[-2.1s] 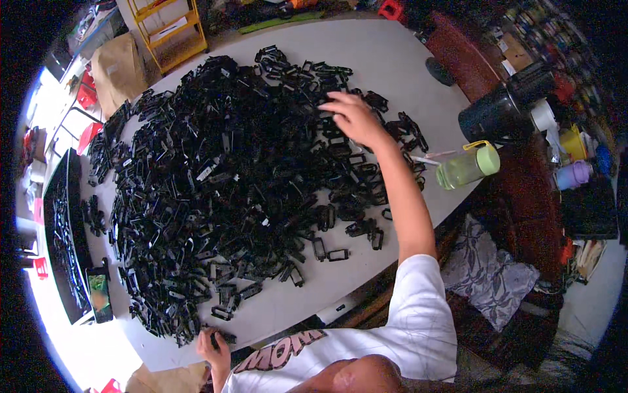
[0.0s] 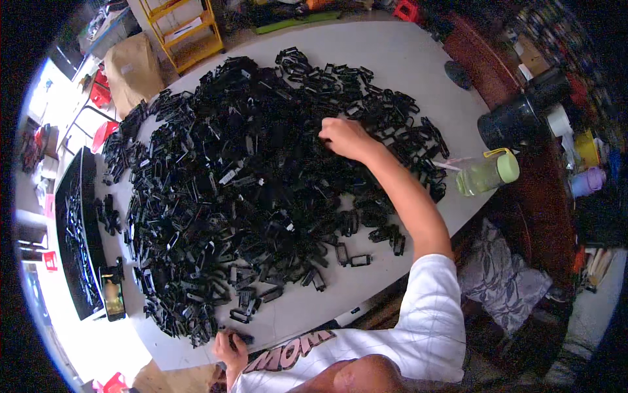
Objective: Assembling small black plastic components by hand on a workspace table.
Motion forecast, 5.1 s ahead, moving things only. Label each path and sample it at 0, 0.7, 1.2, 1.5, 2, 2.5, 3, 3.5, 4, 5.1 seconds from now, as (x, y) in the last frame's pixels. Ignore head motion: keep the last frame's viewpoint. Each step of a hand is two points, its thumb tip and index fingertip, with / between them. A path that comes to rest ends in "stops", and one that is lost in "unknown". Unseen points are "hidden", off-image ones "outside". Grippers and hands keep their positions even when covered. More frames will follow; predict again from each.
black plastic buckle assembly: (240, 337) (242, 331) (243, 352) (226, 360) (177, 324) hidden hidden hidden hidden hidden
small black plastic clip: hidden (314, 247) (257, 303) (243, 305) (277, 308) (277, 308) (270, 315) hidden hidden hidden
black plastic buckle cover: hidden hidden hidden hidden (308, 287) (289, 311) (280, 317) hidden hidden hidden
black plastic buckle frame: hidden hidden hidden hidden hidden (196, 339) (252, 332) (253, 332) (261, 345) hidden
left hand: (233, 336)/(230, 333) (238, 328)/(234, 326) (236, 347)/(235, 346) (228, 354)/(227, 355) (180, 324)/(173, 319) (201, 336)/(183, 325) (254, 335)/(244, 325) (258, 335)/(253, 322) (262, 350)/(258, 340) (263, 321)/(260, 324)
right hand: (329, 140)/(326, 138) (314, 253)/(309, 249) (261, 312)/(259, 306) (249, 309)/(240, 305) (311, 284)/(315, 278) (290, 313)/(288, 301) (277, 317)/(272, 307) (267, 333)/(258, 326) (275, 350)/(279, 341) (375, 218)/(376, 216)

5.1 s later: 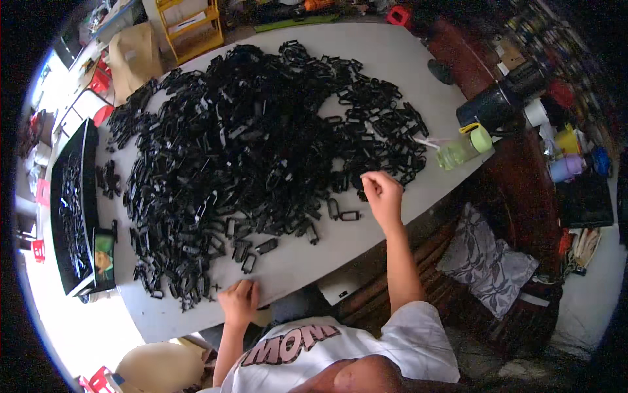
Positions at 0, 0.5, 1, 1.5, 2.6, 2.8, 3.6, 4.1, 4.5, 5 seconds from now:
left hand: (255, 284)/(251, 288) (251, 290)/(247, 296) (251, 295)/(246, 301) (251, 295)/(248, 299) (249, 285)/(244, 292) stops
right hand: (362, 179)/(362, 178) (350, 108)/(346, 95) (396, 100)/(396, 98) (359, 124)/(364, 112) (365, 107)/(361, 99) (384, 116)/(382, 115) (388, 97)/(386, 93) (297, 90)/(290, 72) (337, 90)/(335, 86) (291, 116)/(290, 102)

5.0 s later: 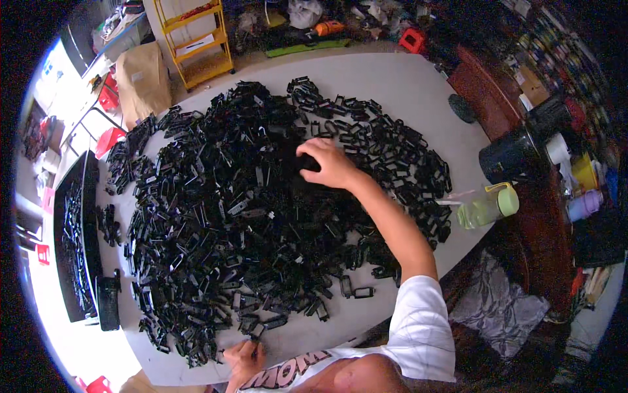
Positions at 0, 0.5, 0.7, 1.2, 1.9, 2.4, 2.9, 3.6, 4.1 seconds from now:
small black plastic clip: hidden hidden hidden hidden (338, 173) (271, 342) stops
ribbed black plastic cover: (276, 321) (276, 321) (276, 321) (276, 321) (276, 321) (276, 321) (269, 321) (290, 334) (274, 360)
black plastic buckle frame: hidden hidden hidden hidden hidden hidden hidden (166, 326) (219, 369)
left hand: (260, 347)/(254, 352) (258, 345)/(254, 349) (259, 345)/(255, 349) (260, 346)/(256, 351) (267, 343)/(260, 347) (260, 364)/(256, 365) (207, 365)/(206, 366) (169, 329)/(158, 321) (225, 373)/(214, 362)
right hand: (302, 173)/(301, 156) (361, 163)/(360, 151) (339, 213)/(326, 192) (352, 149)/(355, 146) (342, 171)/(337, 171) (270, 330)/(272, 325) (278, 318)/(273, 316) (295, 330)/(298, 320) (277, 356)/(273, 346)

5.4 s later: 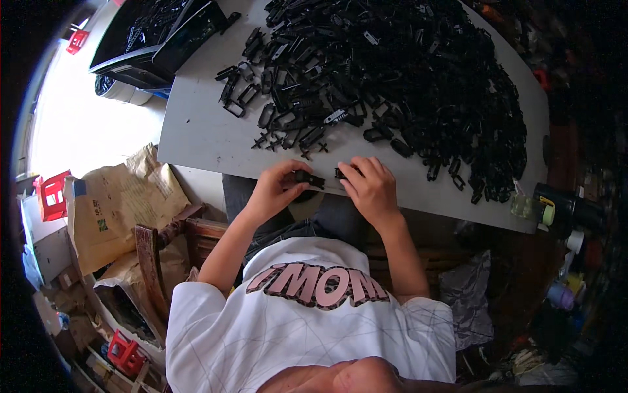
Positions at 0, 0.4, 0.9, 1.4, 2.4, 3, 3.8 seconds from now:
ribbed black plastic cover: (351, 172) (330, 184) hidden hidden hidden hidden hidden
black plastic buckle frame: (308, 179) (310, 180) (323, 189) (297, 185) (322, 179) (313, 181) (313, 183)
left hand: (306, 185)/(308, 172) (307, 188)/(311, 172) (316, 192)/(319, 173) (307, 181)/(306, 177) (331, 178)/(334, 172) (321, 177)/(322, 173) (319, 179)/(321, 176)
right hand: (348, 181)/(346, 165) (333, 189)/(330, 172) (326, 201)/(334, 192) (383, 136)/(391, 130) (473, 103)/(483, 95) (487, 100)/(492, 89) (501, 107)/(507, 100)

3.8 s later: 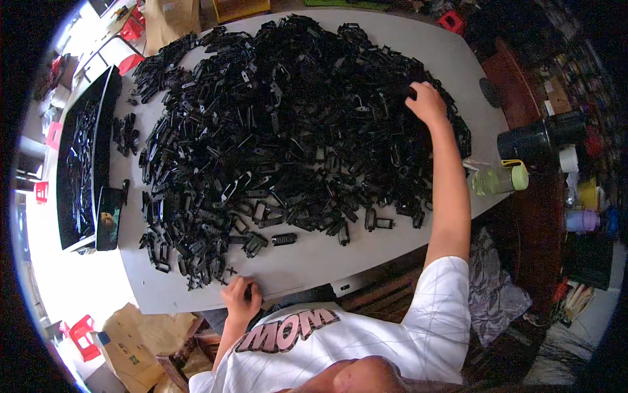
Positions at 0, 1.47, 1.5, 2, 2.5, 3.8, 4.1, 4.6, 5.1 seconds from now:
right hand: (406, 97)/(411, 83) (315, 82)/(312, 59) (312, 87)/(310, 62) (355, 102)/(359, 88) (370, 87)/(367, 79) (379, 86)/(379, 75) (401, 88)/(403, 82) (346, 57)/(344, 48) (338, 77)/(343, 59)

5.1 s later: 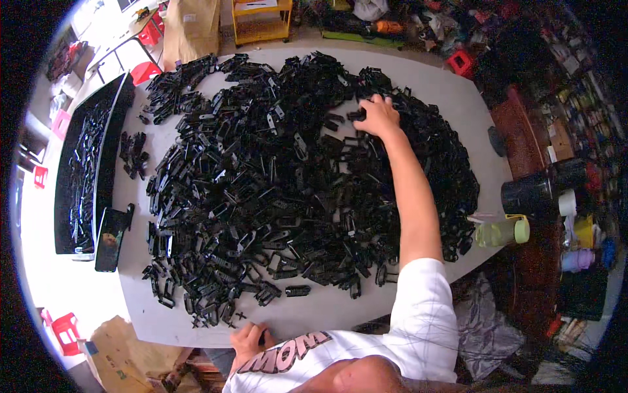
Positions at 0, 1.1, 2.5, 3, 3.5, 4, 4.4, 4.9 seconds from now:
small black plastic clip: hidden hidden hidden hidden hidden (318, 232) (264, 310) (261, 325)
left hand: (266, 333)/(264, 329) (265, 332)/(264, 327) (261, 333)/(260, 329) (261, 329)/(260, 325) (270, 338)/(267, 335) (271, 323)/(269, 322) (265, 332)/(266, 325) (265, 320)/(258, 310)
right hand: (356, 125)/(362, 106) (442, 141)/(443, 134) (375, 113)/(372, 103) (355, 77)/(351, 76) (358, 90)/(363, 87) (325, 229)/(325, 221) (274, 303)/(273, 295) (297, 292)/(295, 281)

